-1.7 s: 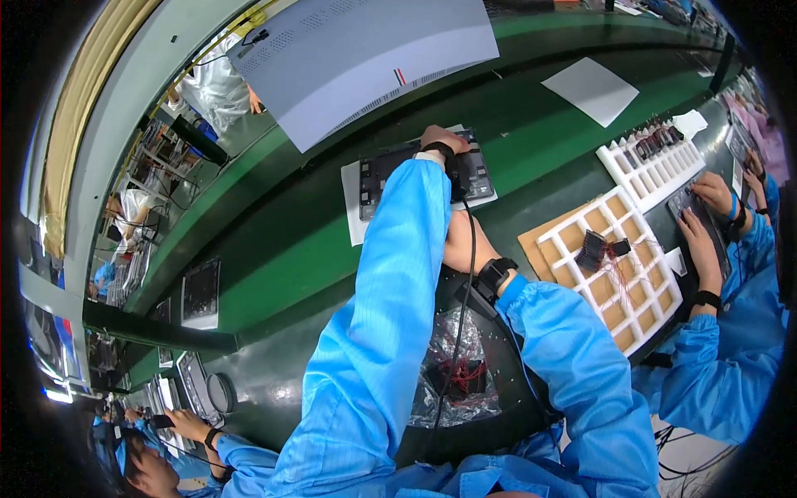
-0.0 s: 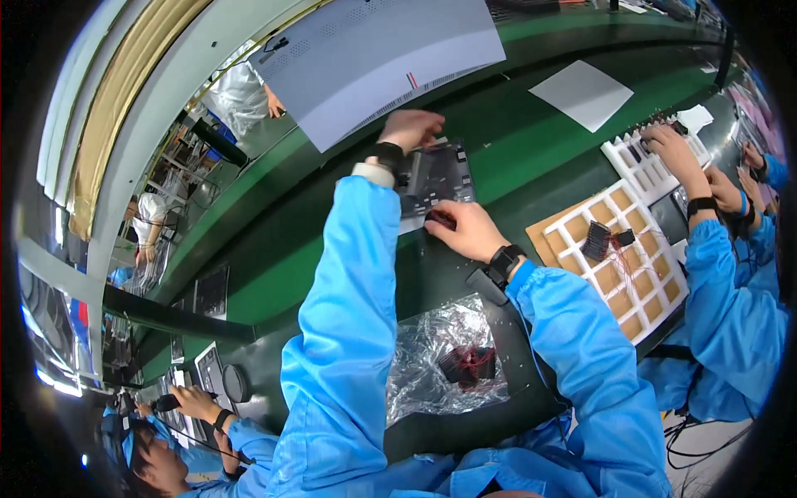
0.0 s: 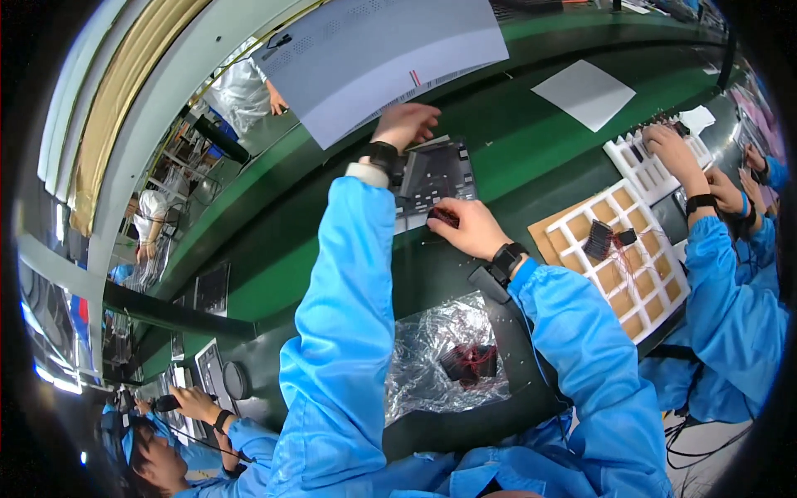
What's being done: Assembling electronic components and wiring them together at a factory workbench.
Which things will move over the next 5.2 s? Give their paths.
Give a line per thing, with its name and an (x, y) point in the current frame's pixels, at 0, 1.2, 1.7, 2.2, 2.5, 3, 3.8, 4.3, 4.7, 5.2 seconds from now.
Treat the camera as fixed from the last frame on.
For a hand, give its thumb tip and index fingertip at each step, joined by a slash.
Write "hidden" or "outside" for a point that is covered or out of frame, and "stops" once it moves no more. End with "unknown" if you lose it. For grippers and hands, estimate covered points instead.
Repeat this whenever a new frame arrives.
bunch of small black speakers with red wires: (445, 217) (452, 203) (443, 206) (444, 202) (446, 204) (444, 205) (446, 216) (431, 234) (431, 238) (422, 238)
left hand: (429, 111)/(436, 113) (346, 182)/(335, 191) (338, 193)/(329, 195) (366, 177)/(365, 167) (413, 193)/(410, 178) (394, 219)/(399, 210) (409, 246)/(416, 236) (418, 251)/(417, 241) (411, 249)/(416, 247) (391, 243)/(402, 245)
right hand: (433, 221)/(437, 213) (442, 203)/(445, 204) (436, 204)/(439, 204) (437, 201)/(439, 203) (436, 203)/(439, 204) (433, 210)/(432, 205) (432, 220)/(427, 210) (421, 245)/(412, 229) stops

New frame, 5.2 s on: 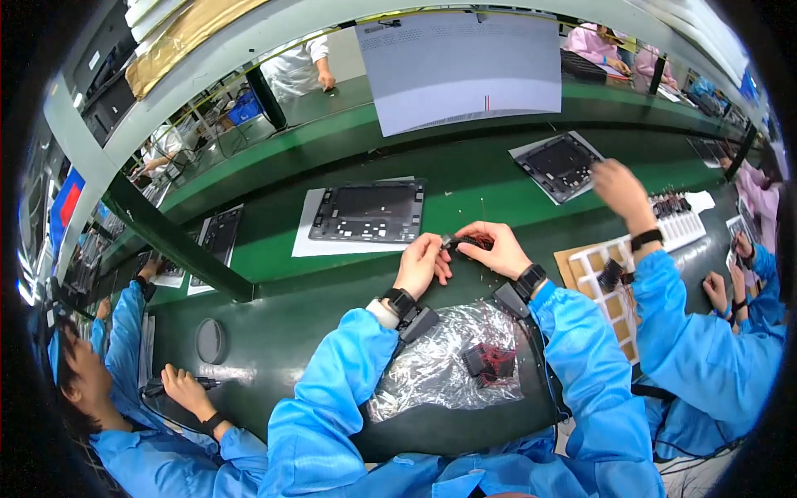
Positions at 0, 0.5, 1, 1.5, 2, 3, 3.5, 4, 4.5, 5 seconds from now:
single small speaker with wire: hidden hidden hidden hidden hidden (458, 241) (426, 193) hidden hidden hidden
left hand: (439, 239)/(446, 245) (443, 239)/(448, 248) (446, 243)/(451, 247) (447, 243)/(451, 246) (451, 242)/(455, 246) (454, 243)/(453, 243) (429, 196)/(437, 205) (304, 164)/(311, 174) (307, 168)/(312, 176) (306, 172)/(310, 181)

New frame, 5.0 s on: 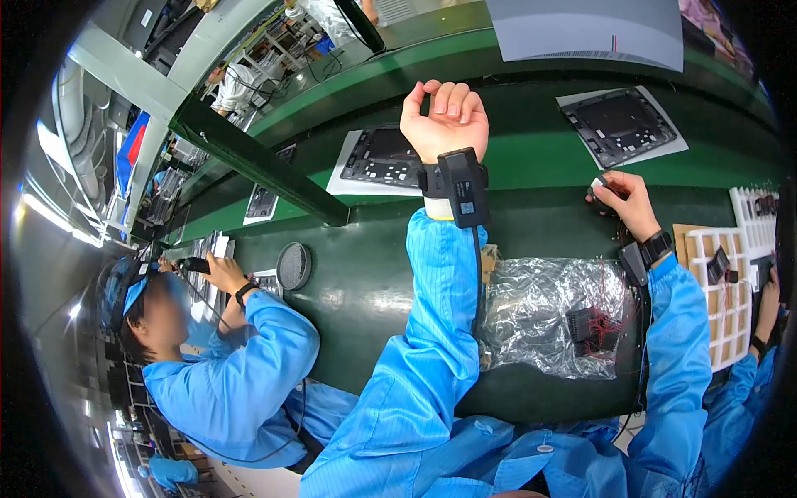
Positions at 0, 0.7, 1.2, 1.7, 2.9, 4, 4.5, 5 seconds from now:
single small speaker with wire: hidden hidden hidden hidden hidden (544, 84) (565, 95) hidden

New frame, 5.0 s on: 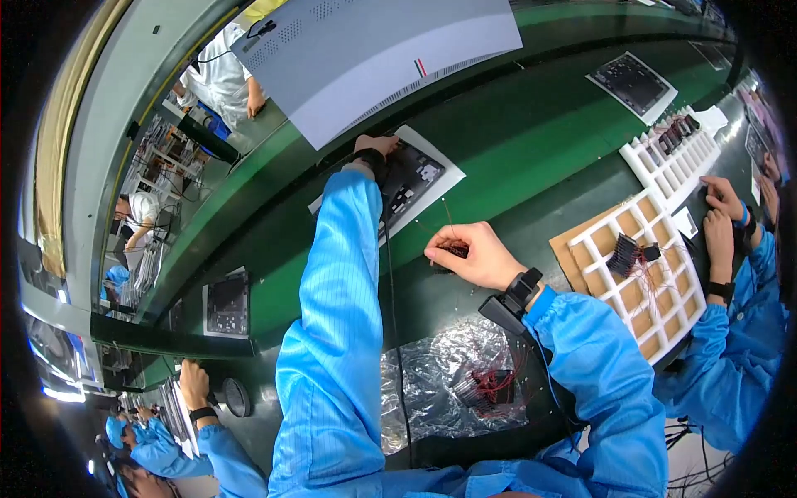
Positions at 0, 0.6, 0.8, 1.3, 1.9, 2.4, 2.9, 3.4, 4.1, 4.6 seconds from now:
left hand: (403, 138)/(395, 148) (409, 144)/(393, 159) (385, 145)/(373, 158) (386, 142)/(376, 158) (384, 157)/(370, 169) (372, 169)/(358, 174) (364, 182)/(370, 171) (358, 202)/(366, 183) (438, 253)/(440, 245) (438, 246)/(443, 250)

